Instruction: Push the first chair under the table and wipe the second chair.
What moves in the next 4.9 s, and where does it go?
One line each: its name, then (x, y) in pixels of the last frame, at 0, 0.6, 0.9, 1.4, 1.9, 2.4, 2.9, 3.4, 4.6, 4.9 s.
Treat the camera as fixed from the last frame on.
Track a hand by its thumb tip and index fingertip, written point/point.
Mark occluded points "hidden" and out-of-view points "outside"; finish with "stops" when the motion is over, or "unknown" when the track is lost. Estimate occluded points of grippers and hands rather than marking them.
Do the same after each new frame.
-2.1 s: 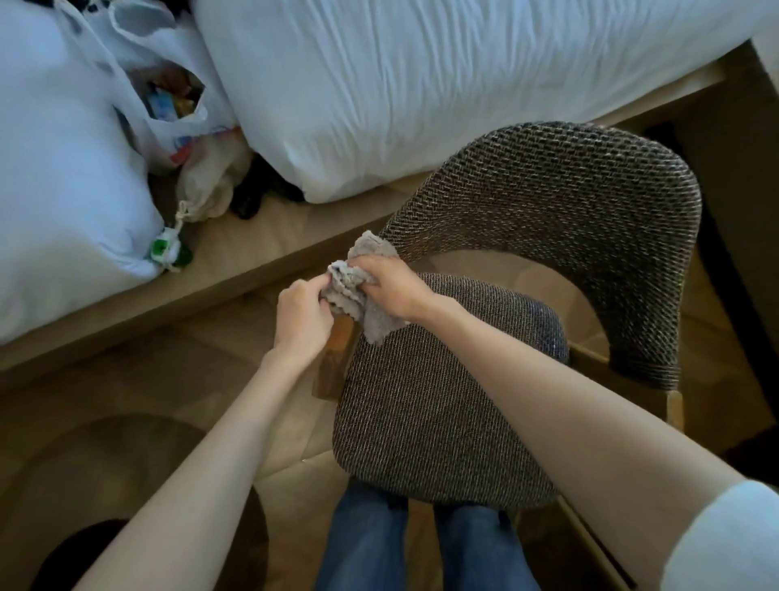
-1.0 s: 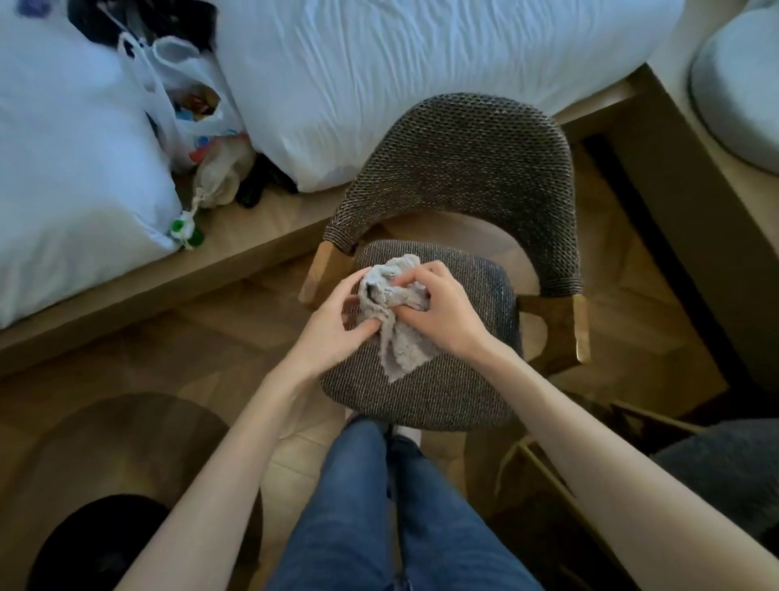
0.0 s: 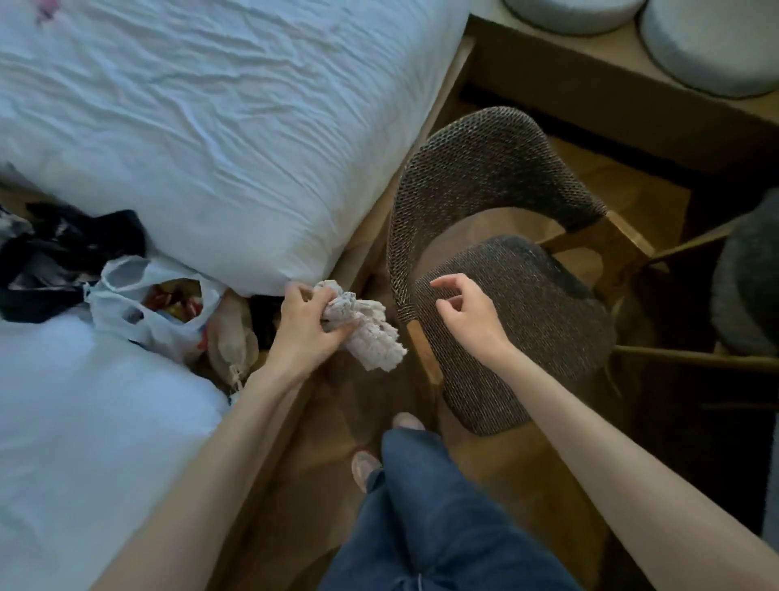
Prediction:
light gray rag: (365, 327) (355, 166) (372, 159) (388, 159) (374, 205) (425, 355) (464, 318) (461, 322) (632, 455) (623, 420)
woven armchair with wooden legs: (502, 274) (502, 274) (502, 274) (492, 257) (498, 294) (572, 388) (577, 405) (568, 412) (721, 544) (704, 530)
left hand: (358, 321)/(344, 302) (358, 154)/(364, 139) (407, 132)/(410, 124) (446, 135)/(456, 133) (439, 192)/(460, 172) (500, 353)/(517, 307) (555, 324)/(567, 289) (542, 331)/(563, 305) (754, 482)/(736, 439) (737, 433)/(688, 431)
right hand: (439, 298)/(431, 283) (426, 160)/(452, 139) (415, 161)/(456, 144) (401, 169)/(461, 156) (392, 231)/(453, 206) (470, 392)/(518, 367) (497, 399)/(531, 396) (493, 387)/(519, 412) (700, 563)/(740, 586) (667, 456)/(670, 464)

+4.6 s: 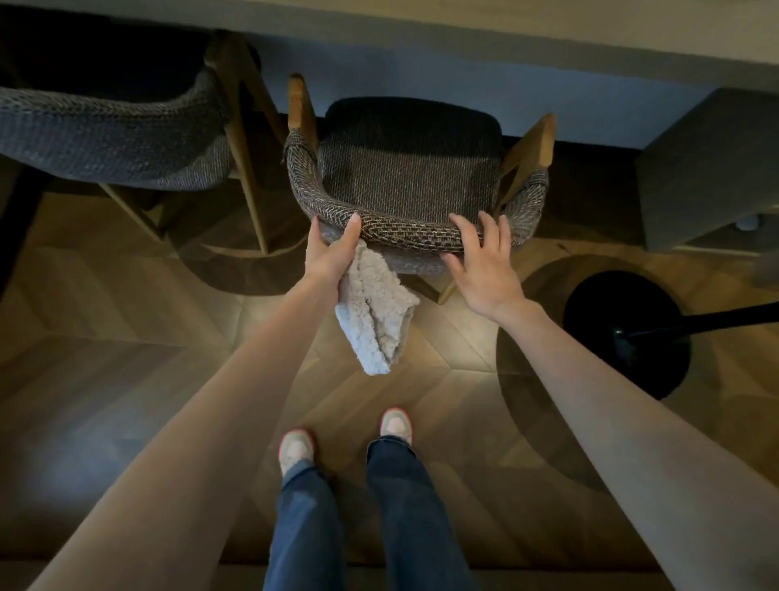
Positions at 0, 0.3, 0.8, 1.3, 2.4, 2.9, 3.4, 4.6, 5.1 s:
light gray rag: (374, 307) (342, 330) (313, 323) (339, 310) (353, 318) (356, 317) (354, 317) (352, 323) (380, 328)
left hand: (360, 217)/(322, 217) (317, 235)/(330, 262) (307, 280)/(313, 270) (331, 324)/(346, 284) (319, 280)/(321, 269) (342, 325)/(359, 317) (319, 288)/(316, 258) (327, 286)/(329, 286) (336, 293)/(364, 310)
right hand: (449, 252)/(453, 218) (366, 302)/(372, 291) (344, 306)/(339, 309) (349, 293)/(345, 296) (393, 315)/(389, 314) (400, 319)/(391, 316) (406, 329)/(432, 322) (401, 322)/(407, 315) (391, 329)/(396, 323)

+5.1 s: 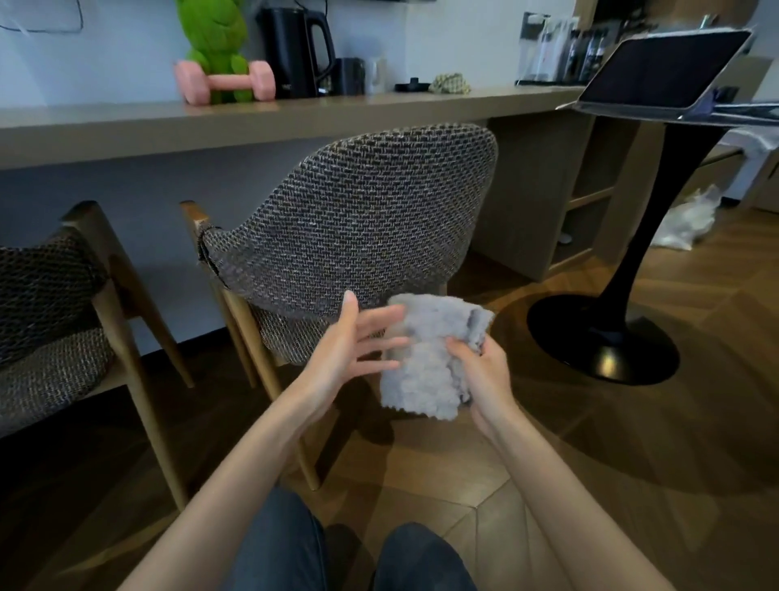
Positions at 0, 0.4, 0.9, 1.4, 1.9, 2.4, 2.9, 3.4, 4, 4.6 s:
light gray rag: (431, 353) (460, 166) (433, 268) (415, 267) (390, 171) (379, 263) (357, 300) (295, 215) (226, 240) (221, 272)
left hand: (356, 293)/(402, 312) (359, 192)/(346, 147) (335, 183)/(320, 145) (312, 196)/(301, 168) (277, 227)/(274, 203) (266, 233)/(272, 207) (259, 239)/(264, 213) (232, 247)/(242, 228) (152, 242)/(155, 215) (144, 276)/(147, 248)
right hand: (446, 338)/(445, 325) (440, 187)/(461, 162) (431, 290)/(422, 272) (400, 289)/(399, 272) (359, 202)/(357, 180) (360, 282)/(359, 273) (344, 335)/(326, 311) (271, 242)/(254, 223) (210, 267)/(191, 254) (198, 284)/(184, 261)

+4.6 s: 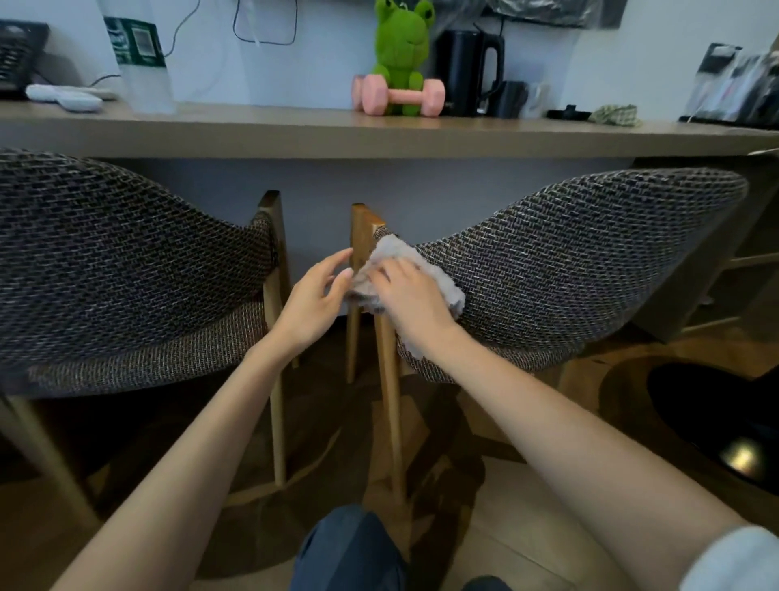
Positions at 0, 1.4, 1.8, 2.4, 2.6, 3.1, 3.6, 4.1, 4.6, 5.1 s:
light gray rag: (404, 278) (723, 213) (599, 350) (640, 317) (657, 312) (651, 310) (635, 326) (646, 305) (596, 346) (602, 350)
left hand: (350, 272)/(352, 245) (659, 188)/(640, 164) (659, 191)/(644, 163) (689, 187)/(673, 157) (683, 193)/(679, 161) (717, 199)/(713, 161) (712, 203)/(723, 161) (625, 230)/(652, 171) (599, 234)/(595, 170) (649, 208)/(643, 170)
right hand: (383, 286)/(372, 261) (720, 243)/(745, 203) (598, 365)/(604, 343) (633, 315)/(648, 303) (681, 297)/(690, 288) (675, 302)/(662, 305) (656, 314)/(641, 318) (635, 308)/(659, 287) (602, 339)/(620, 314) (613, 333)/(620, 320)

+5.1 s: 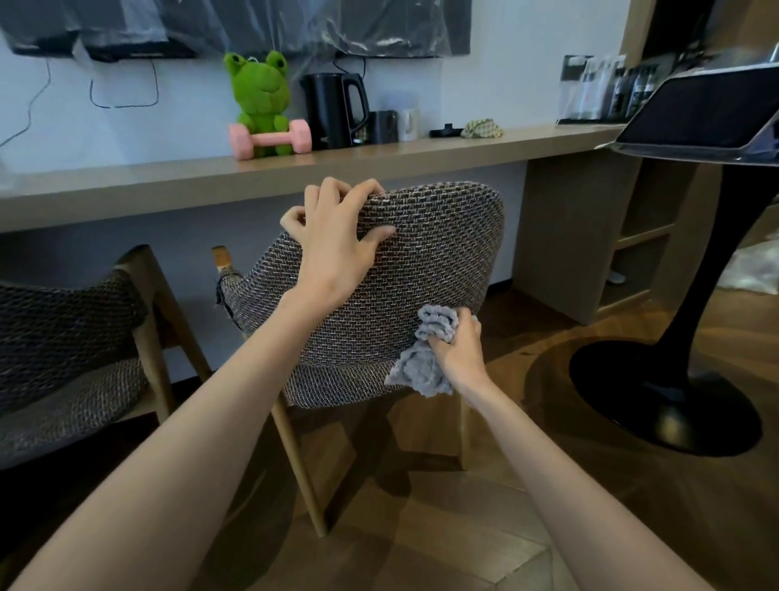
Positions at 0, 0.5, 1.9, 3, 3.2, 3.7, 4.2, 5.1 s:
light gray rag: (425, 351) (440, 376) (502, 283) (441, 340) (407, 339) (462, 304) (437, 403) (460, 353)
left hand: (393, 222)/(383, 190) (302, 247)/(294, 209) (475, 264)/(468, 226) (407, 287)/(445, 249) (312, 304)/(301, 244) (363, 283)/(324, 212) (282, 371)/(269, 333) (324, 416)/(333, 377)
right hand: (431, 334)/(437, 320) (445, 366)/(459, 350) (502, 275)/(512, 266) (429, 338)/(447, 324) (395, 346)/(414, 318) (462, 295)/(489, 272) (436, 392)/(445, 379) (451, 354)/(456, 336)

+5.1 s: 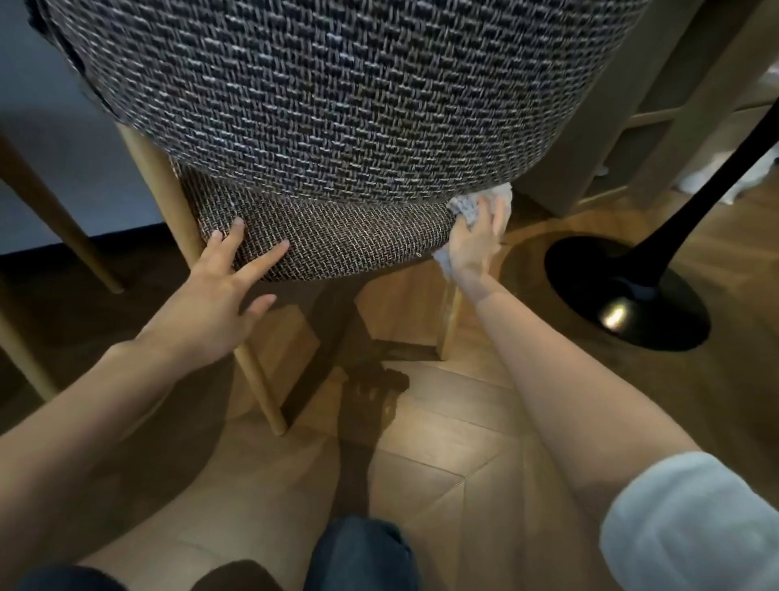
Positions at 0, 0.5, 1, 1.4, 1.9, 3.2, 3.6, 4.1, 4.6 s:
light gray rag: (475, 219) (397, 250) (229, 290) (123, 303) (1, 175) (140, 168) (223, 320) (196, 264) (235, 340)
left hand: (270, 299)/(284, 237) (226, 311)/(275, 238) (114, 332)/(116, 260) (19, 250)/(98, 274) outside (124, 145)/(81, 119) (202, 291)/(177, 277) (162, 236)/(139, 220) (201, 312)/(188, 302)
right hand: (463, 219)/(471, 195) (377, 278)/(369, 230) (229, 334)/(186, 285) (187, 340)/(115, 305) (103, 118)/(14, 19) (84, 53)/outside (86, 56)/outside (81, 54)/outside (88, 55)/outside

